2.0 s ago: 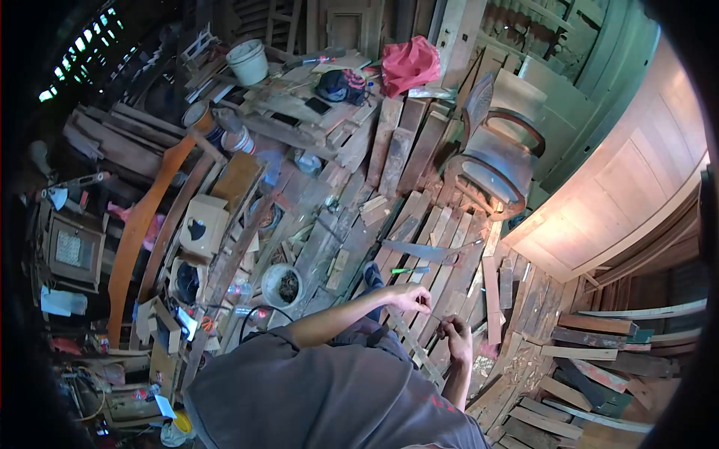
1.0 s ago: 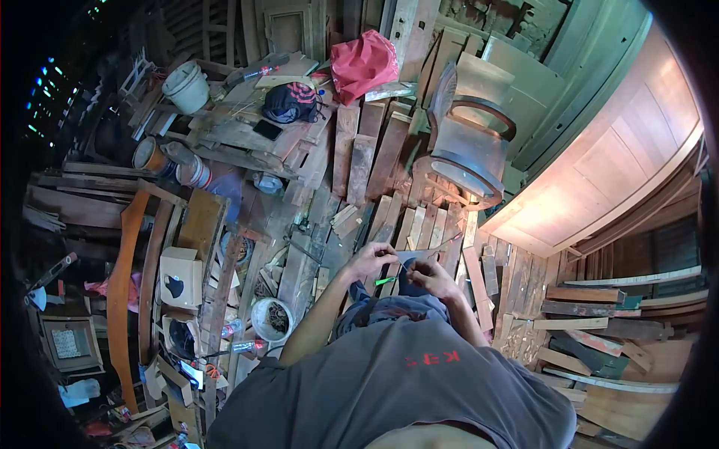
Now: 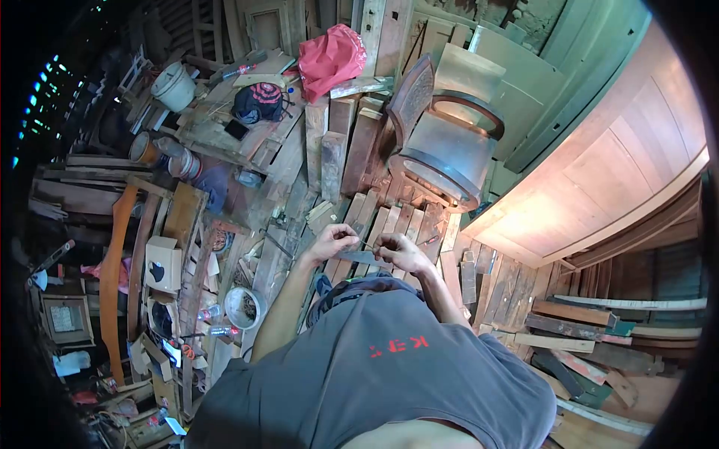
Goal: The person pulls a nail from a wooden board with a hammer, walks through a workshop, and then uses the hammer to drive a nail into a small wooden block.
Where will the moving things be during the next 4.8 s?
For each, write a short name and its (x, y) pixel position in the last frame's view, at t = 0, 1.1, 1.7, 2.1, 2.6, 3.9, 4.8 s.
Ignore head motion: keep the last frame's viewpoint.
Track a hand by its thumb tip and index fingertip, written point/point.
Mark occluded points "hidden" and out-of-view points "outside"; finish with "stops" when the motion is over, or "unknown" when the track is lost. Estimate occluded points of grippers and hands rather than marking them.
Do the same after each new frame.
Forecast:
thin metal nail: (368, 245) (389, 258) (383, 265) (378, 267) (382, 266) hidden hidden
left hand: (356, 240)/(357, 242) (380, 255)/(380, 254) (371, 265)/(375, 267) (365, 267)/(367, 273) (371, 273)/(373, 266) (293, 308)/(298, 309) (310, 308)/(315, 308)
right hand: (378, 252)/(377, 255) (402, 263)/(401, 266) (397, 265)/(397, 269) (393, 267)/(391, 270) (395, 264)/(394, 269) (387, 222)/(391, 230) (327, 161)/(332, 166)

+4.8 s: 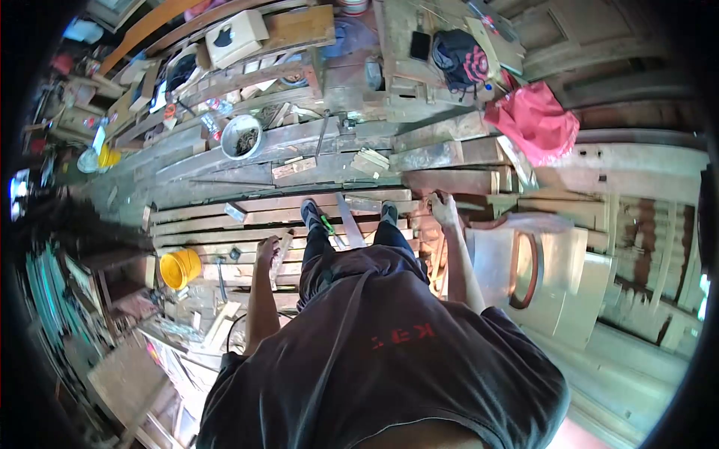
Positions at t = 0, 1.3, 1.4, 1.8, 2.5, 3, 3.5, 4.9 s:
thin metal nail: hidden hidden hidden hidden (219, 331) (210, 319) (238, 306) (257, 322)
left hand: (276, 235)/(279, 239) (330, 320)/(333, 316) (324, 318)/(327, 315) (257, 290)/(264, 284) (218, 333)/(220, 328) (209, 319)/(213, 317) (237, 306)/(241, 303) (256, 320)/(260, 320)
right hand: (433, 193)/(429, 200) (371, 165)/(377, 169) (356, 170)/(362, 175) (284, 240)/(289, 243) (217, 329)/(223, 329) (211, 316)/(214, 316) (221, 271)/(223, 270) (259, 284)/(251, 286)

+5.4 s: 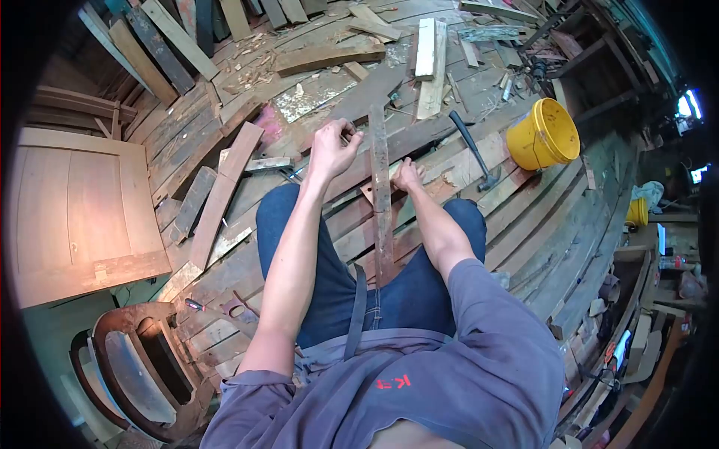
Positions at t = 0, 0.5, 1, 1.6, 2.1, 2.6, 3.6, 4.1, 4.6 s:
thin metal nail: (356, 131) (369, 134) (381, 130) (400, 130) (397, 132) (375, 129) hidden hidden hidden
small pale wooden block: (384, 181) (373, 193) (408, 188) (448, 174) stops
wider flat wooden block: (430, 194) (430, 194) (430, 194) (430, 194) (414, 189) (395, 192) hidden hidden hidden
left hand: (361, 133)/(352, 135) (375, 135)/(364, 135) (388, 132)/(377, 132) (406, 133)/(395, 132) (402, 134)/(393, 133) (380, 133)/(372, 131) (347, 132)/(343, 131) (350, 130)/(344, 131) (343, 134)/(338, 134)
right hand: (392, 181)/(407, 161) (390, 182)/(397, 172) (409, 184)/(417, 180) (452, 181)/(456, 178) (421, 202)/(425, 195) (398, 198)/(401, 183) (392, 193)/(386, 182) (384, 188)/(379, 182) (382, 181)/(381, 182)

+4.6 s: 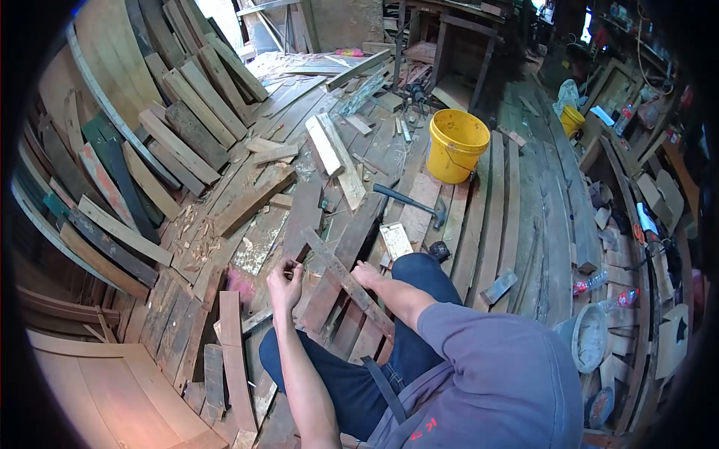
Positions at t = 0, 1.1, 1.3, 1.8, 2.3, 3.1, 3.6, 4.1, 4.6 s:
thin metal nail: hidden (326, 240) (334, 237) (342, 233) (347, 231) (346, 237) (332, 245) (326, 245) (342, 237)
small pale wooden block: (397, 242) (397, 242) (397, 242) (397, 242) (397, 242) (398, 238) (394, 237) (381, 247) (376, 272)
wider flat wooden block: hidden (363, 264) (368, 258) (399, 247) (386, 263) (389, 285) stops
left hand: (299, 266)/(295, 267) (330, 241)/(324, 242) (337, 237)/(331, 239) (345, 234)/(339, 235) (350, 231)/(344, 232) (349, 237)/(343, 238) (336, 244)/(329, 245) (329, 243)/(322, 244) (346, 235)/(339, 237)
right hand: (356, 279)/(356, 281) (371, 252)/(371, 247) (381, 244)/(378, 242) (405, 224)/(414, 224) (408, 252)/(412, 254) (394, 258)/(395, 236) (395, 248)/(399, 238) (382, 259)/(395, 236) (384, 281)/(388, 262)

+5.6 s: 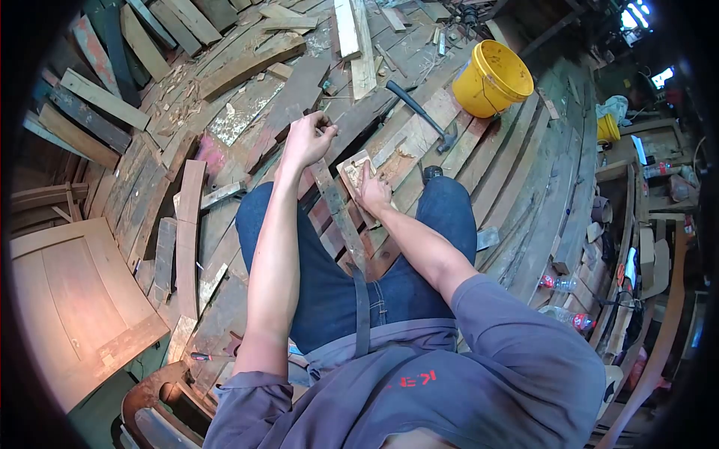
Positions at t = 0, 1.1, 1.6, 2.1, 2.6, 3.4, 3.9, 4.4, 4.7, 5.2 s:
thin metal nail: (333, 127) (345, 133) (369, 151) (368, 146) (373, 141) (381, 135) (388, 135) (400, 144) (403, 157) (403, 157)
left hand: (335, 128)/(327, 126) (349, 134)/(340, 133) (370, 150)/(357, 146) (369, 140)/(359, 136) (367, 135)/(356, 133) (368, 134)/(365, 134) (376, 137)/(373, 136) (398, 145)/(393, 143) (408, 164)/(404, 158) (407, 164)/(402, 158)
right hand: (359, 192)/(371, 159) (366, 163)/(367, 162) (366, 158)/(364, 158) (369, 157)/(368, 157) (368, 157)/(365, 154) (391, 135)/(387, 137) (402, 133)/(399, 135) (409, 152)/(411, 152) (403, 158)/(406, 159) (403, 160)/(406, 161)

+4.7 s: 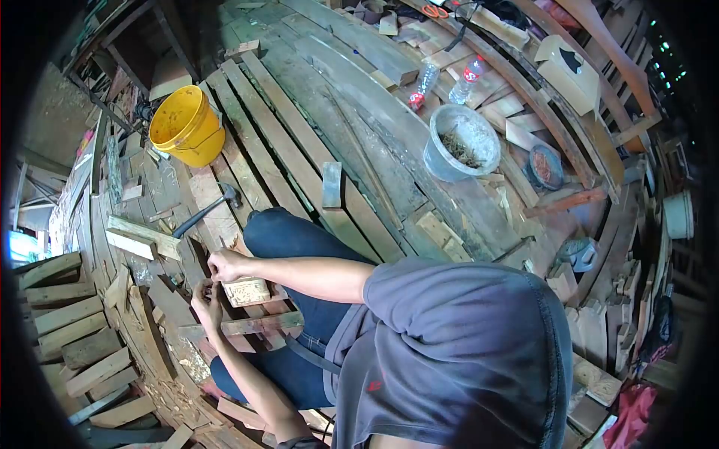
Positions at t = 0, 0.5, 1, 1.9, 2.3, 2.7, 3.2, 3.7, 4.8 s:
thin metal nail: (212, 282) (213, 280) (213, 286) (216, 285) (207, 288) (201, 299) (188, 312) (187, 317) (226, 309)
long wooden stick: (365, 157) (365, 157) (365, 157) (360, 151) (356, 127) (321, 90) (162, 151) (124, 227) (116, 216)
left hand: (216, 283)/(212, 283) (217, 281)/(213, 282) (215, 285)/(214, 287) (218, 283)/(216, 287) (208, 286)/(207, 290) (202, 298)/(201, 301) (191, 310)/(192, 312) (190, 316)/(187, 313) (235, 308)/(233, 306)
right hand: (215, 278)/(217, 274) (216, 279)/(220, 274) (360, 197)/(364, 196) (387, 206)/(391, 206) (380, 180)/(382, 183) (334, 153)/(333, 168) (186, 213)/(193, 230) (183, 280)/(194, 287) (186, 286)/(198, 287)

